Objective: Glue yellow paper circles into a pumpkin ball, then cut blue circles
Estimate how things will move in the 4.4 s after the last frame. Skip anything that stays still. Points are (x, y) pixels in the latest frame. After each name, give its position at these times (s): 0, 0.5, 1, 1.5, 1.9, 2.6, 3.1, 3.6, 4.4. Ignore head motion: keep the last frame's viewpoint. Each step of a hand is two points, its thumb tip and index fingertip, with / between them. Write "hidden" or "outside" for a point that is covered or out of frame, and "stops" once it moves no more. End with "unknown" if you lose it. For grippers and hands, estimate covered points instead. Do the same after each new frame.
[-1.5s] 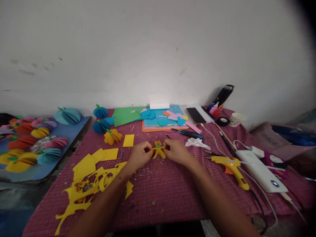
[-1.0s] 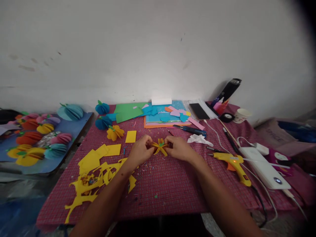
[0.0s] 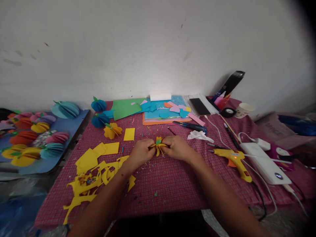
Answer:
yellow paper pumpkin with green stem: (159, 146) (158, 145) (160, 145) (159, 146) (160, 144) (160, 141) (162, 139) (163, 140) (161, 134)
left hand: (154, 147)/(151, 151) (152, 147)/(151, 152) (152, 146)/(152, 150) (153, 147)/(153, 150) (151, 144)/(150, 145) (151, 142)/(155, 138) (156, 146)/(158, 145) (158, 145)/(160, 143) (155, 139)/(154, 142)
right hand: (162, 147)/(164, 150) (162, 146)/(163, 149) (164, 146)/(166, 149) (164, 146)/(166, 150) (166, 144)/(167, 149) (165, 141)/(165, 144) (167, 141)/(164, 144) (165, 142)/(162, 144) (171, 132)/(170, 128)

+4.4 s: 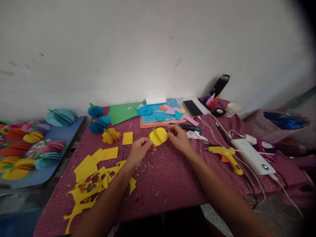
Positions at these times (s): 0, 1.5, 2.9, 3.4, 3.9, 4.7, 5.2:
yellow paper pumpkin with green stem: (159, 136) (152, 140) (152, 139) stops
left hand: (154, 141)/(152, 144) (152, 141)/(151, 145) (152, 144)/(151, 145) (152, 144)/(152, 148) (151, 146)/(150, 149) stops
right hand: (168, 133)/(167, 130) (159, 146)/(159, 148) (158, 145)/(157, 149) (156, 143)/(155, 143) (154, 142)/(153, 143) (153, 142)/(151, 141) (154, 141)/(153, 144)

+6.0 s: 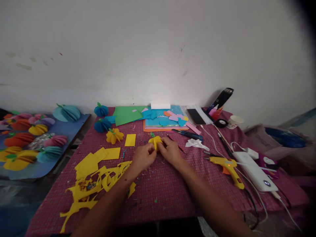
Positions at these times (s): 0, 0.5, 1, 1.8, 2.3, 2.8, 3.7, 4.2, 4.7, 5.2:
yellow paper pumpkin with green stem: (156, 142) (156, 144) (159, 148) (159, 150) (160, 153) stops
left hand: (154, 151)/(153, 153) (154, 149)/(152, 136) (155, 154)/(158, 140) (156, 149)/(157, 150) (156, 150)/(157, 154) (155, 154)/(156, 156) (155, 154)/(156, 154) (157, 152)/(158, 151) (156, 153)/(155, 151) (155, 163)/(156, 156)
right hand: (160, 143)/(159, 144) (162, 145)/(161, 148) (163, 152)/(158, 144) (165, 144)/(162, 146) (167, 149)/(162, 147) (166, 152)/(162, 153) (164, 150)/(163, 152) (163, 149)/(161, 151) (165, 146)/(166, 146) (169, 163)/(166, 155)

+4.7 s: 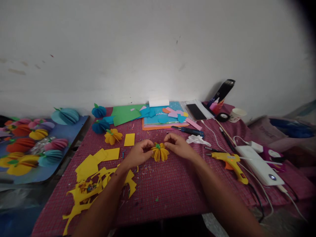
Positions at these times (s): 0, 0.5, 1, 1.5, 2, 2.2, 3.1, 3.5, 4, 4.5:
yellow paper pumpkin with green stem: (160, 152) (160, 154) (159, 155) (159, 151) (160, 146) (160, 145) (158, 151) (158, 148) (159, 146) (160, 145)
left hand: (155, 151)/(154, 150) (155, 162)/(155, 155) (153, 152)/(157, 154) (153, 149)/(156, 150) (154, 152)/(155, 151) (155, 152)/(158, 149) (155, 147)/(155, 147) (156, 148)/(156, 147) (155, 147)/(155, 145) (156, 150)/(157, 147)
right hand: (164, 145)/(165, 144) (169, 162)/(165, 153) (165, 152)/(161, 155) (165, 150)/(160, 150) (164, 146)/(164, 150) (164, 146)/(163, 150) (163, 150)/(162, 154) (163, 148)/(163, 153) (163, 147)/(163, 151) (165, 145)/(163, 148)

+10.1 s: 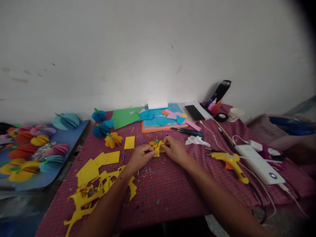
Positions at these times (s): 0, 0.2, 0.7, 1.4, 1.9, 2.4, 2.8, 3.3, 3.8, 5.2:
left hand: (156, 152)/(154, 155) (156, 152)/(154, 155) (159, 154)/(155, 158) (155, 153)/(152, 157) (156, 155)/(153, 159) (147, 147)/(148, 144) (145, 145)/(147, 141) (150, 146)/(148, 140) (162, 155)/(150, 133) (146, 150)/(147, 136)
right hand: (163, 145)/(164, 146) (164, 146)/(163, 148) (160, 149)/(162, 152) (163, 149)/(164, 153) (162, 150)/(162, 154) (163, 152)/(171, 156) (167, 140)/(164, 140) (164, 144)/(160, 141) (166, 146)/(159, 141) (162, 143)/(159, 142)

